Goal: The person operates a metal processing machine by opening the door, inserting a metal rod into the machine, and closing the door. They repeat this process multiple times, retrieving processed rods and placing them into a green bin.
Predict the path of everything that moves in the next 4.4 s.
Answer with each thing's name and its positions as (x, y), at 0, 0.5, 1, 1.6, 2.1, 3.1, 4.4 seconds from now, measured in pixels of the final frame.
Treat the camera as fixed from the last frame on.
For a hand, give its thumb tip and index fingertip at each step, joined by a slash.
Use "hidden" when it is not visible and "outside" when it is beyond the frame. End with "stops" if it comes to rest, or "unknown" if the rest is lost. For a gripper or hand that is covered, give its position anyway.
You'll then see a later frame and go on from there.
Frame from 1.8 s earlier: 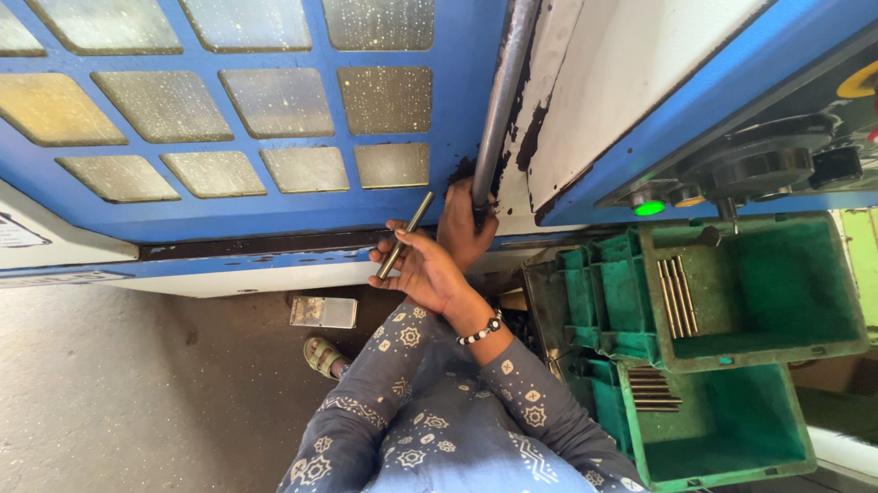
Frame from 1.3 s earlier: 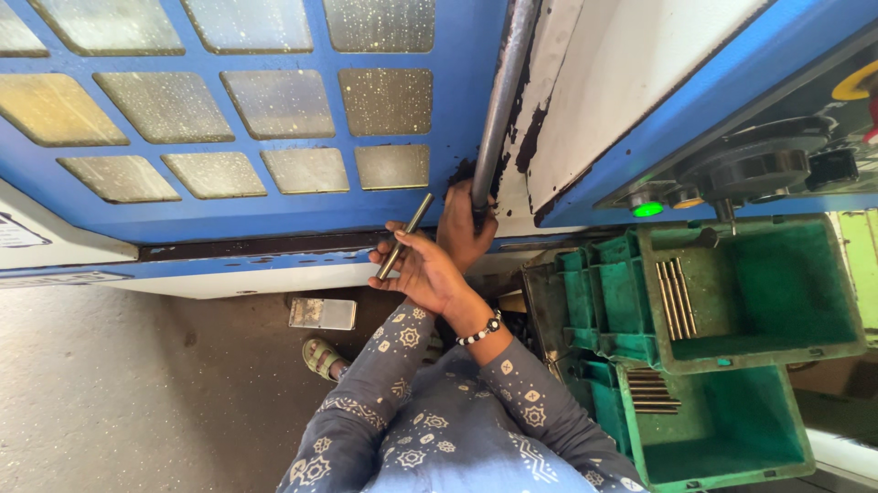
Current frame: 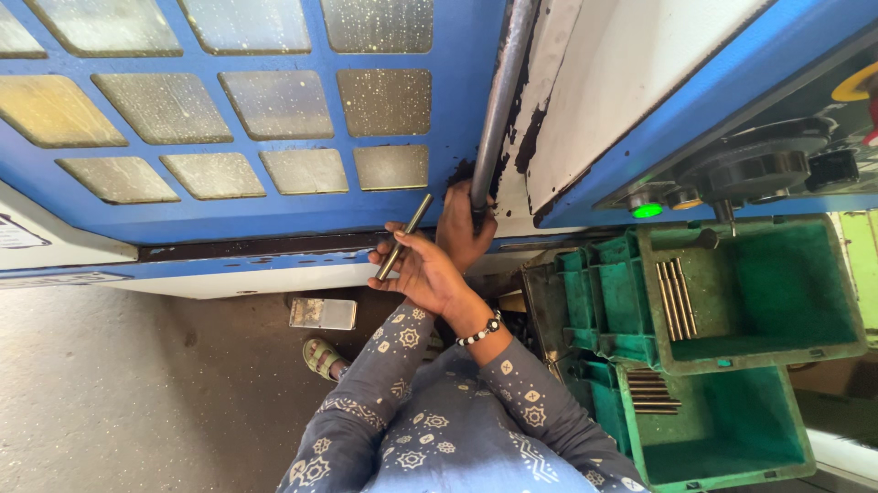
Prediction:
metal rod: (405, 237) (404, 238) (404, 237) (405, 236) (407, 235) (406, 235) (383, 216)
right hand: (401, 234)/(387, 228) (402, 234)/(386, 227) (401, 233)/(387, 227) (402, 233)/(389, 227) (402, 233)/(389, 226) (401, 231)/(388, 226) (379, 212)/(370, 205)

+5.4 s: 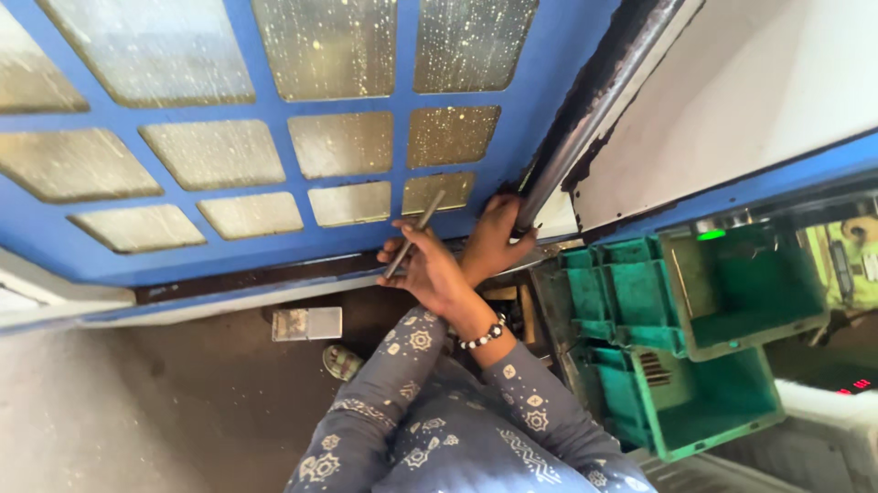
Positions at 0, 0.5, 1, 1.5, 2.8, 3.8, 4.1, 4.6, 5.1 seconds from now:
metal rod: (414, 234) (421, 247) (435, 245) (441, 242) (432, 241) stops
right hand: (410, 228)/(397, 225) (433, 227)/(404, 241) (449, 220)/(416, 238) (455, 220)/(421, 239) (427, 235)/(412, 233) stops

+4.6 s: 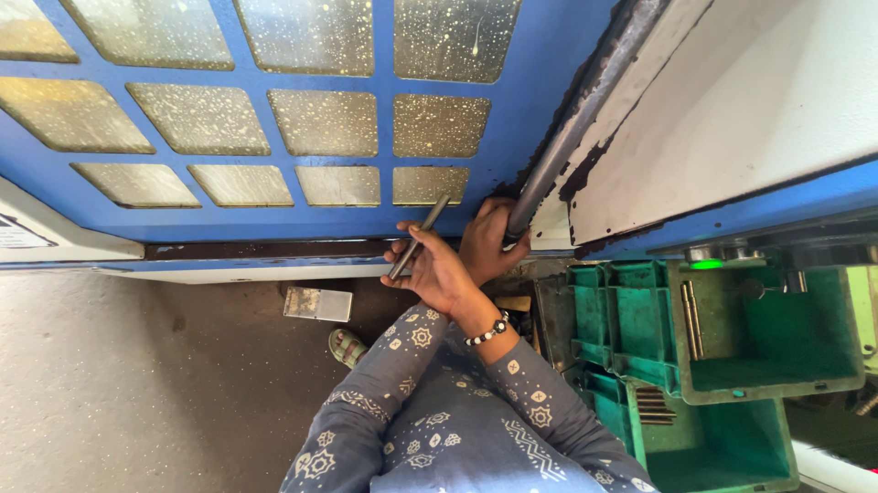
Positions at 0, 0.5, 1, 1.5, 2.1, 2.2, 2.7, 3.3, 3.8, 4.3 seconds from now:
blue sliding machine door with windows: (283, 133) (283, 133) (283, 133) (283, 133) (283, 133) (283, 133) (283, 133) (283, 133) (209, 91) (154, 60)
metal rod: (418, 237) (419, 237) (419, 238) (419, 238) (425, 240) (425, 240) (432, 246) (407, 237) (357, 233) (363, 256)
left hand: (530, 234)/(518, 213) (530, 234)/(518, 213) (529, 234)/(518, 213) (529, 234)/(517, 212) (527, 234)/(517, 214) (527, 234)/(517, 212) (523, 233)/(514, 211) (528, 238)/(519, 211) (487, 245)/(479, 218) (383, 245)/(377, 216)
right hand: (416, 229)/(401, 227) (415, 229)/(402, 228) (415, 229)/(401, 227) (416, 230)/(401, 227) (420, 231)/(405, 228) (422, 232)/(408, 229) (426, 241)/(412, 241) (410, 224)/(397, 229) (370, 222)/(353, 234) (369, 255)/(359, 237)

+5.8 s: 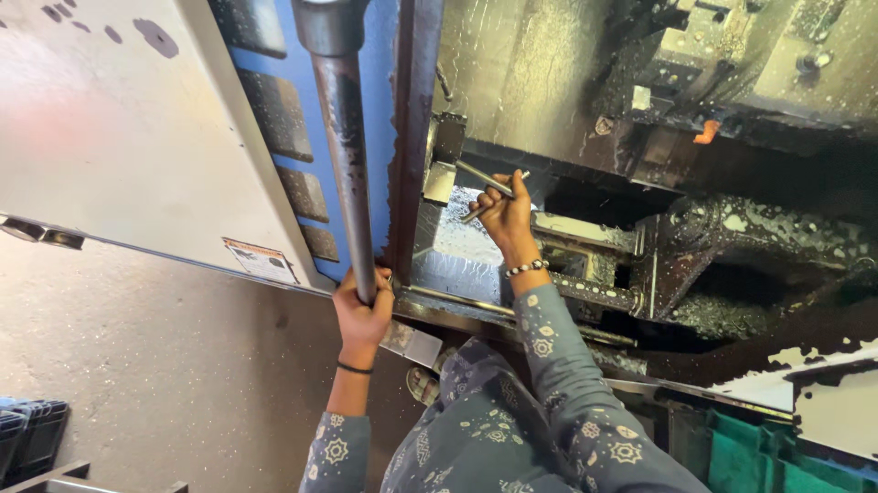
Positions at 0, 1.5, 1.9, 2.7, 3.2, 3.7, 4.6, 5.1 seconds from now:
blue sliding machine door with windows: (322, 151) (308, 147) (356, 257) (586, 309) (583, 334) stops
metal rod: (494, 197) (469, 164) (469, 164) hidden hidden hidden hidden hidden
metal rod: (483, 178) (599, 336) outside outside outside outside outside outside
left hand: (381, 286)/(381, 285) (374, 280)/(361, 279) (388, 283)/(380, 271) (624, 409)/(638, 360) outside/(654, 467) outside outside outside
right hand: (521, 170)/(498, 176) (606, 342)/(599, 329) outside outside outside outside outside unknown

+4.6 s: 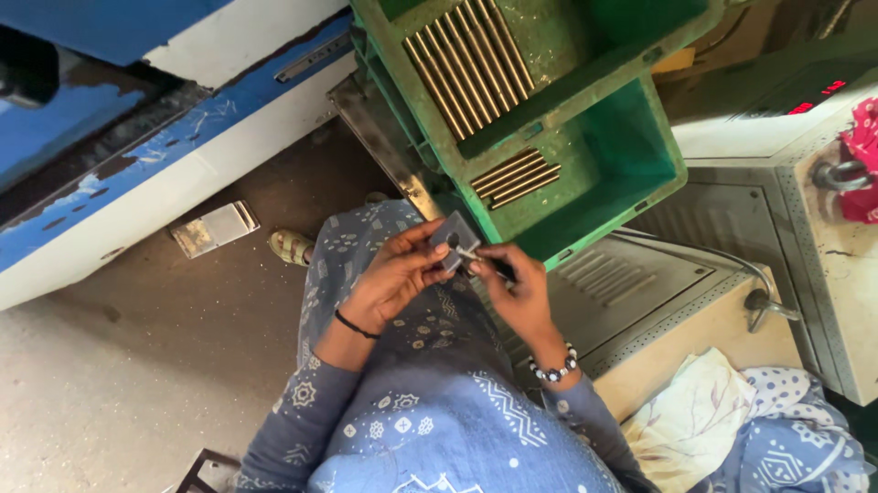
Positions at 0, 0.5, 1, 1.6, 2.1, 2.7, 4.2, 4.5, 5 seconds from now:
metal rod: (490, 266) (503, 167) (521, 31) (521, 31) hidden hidden hidden hidden hidden
metal rod: hidden hidden hidden hidden (528, 222) outside outside outside outside
small flat metal gauge: (454, 240) (433, 189) hidden hidden hidden hidden hidden hidden hidden
left hand: (438, 249)/(446, 225) (425, 202)/(420, 185) (394, 215)/(394, 203) (281, 250)/(279, 241) (182, 358)/(176, 350) outside outside outside outside

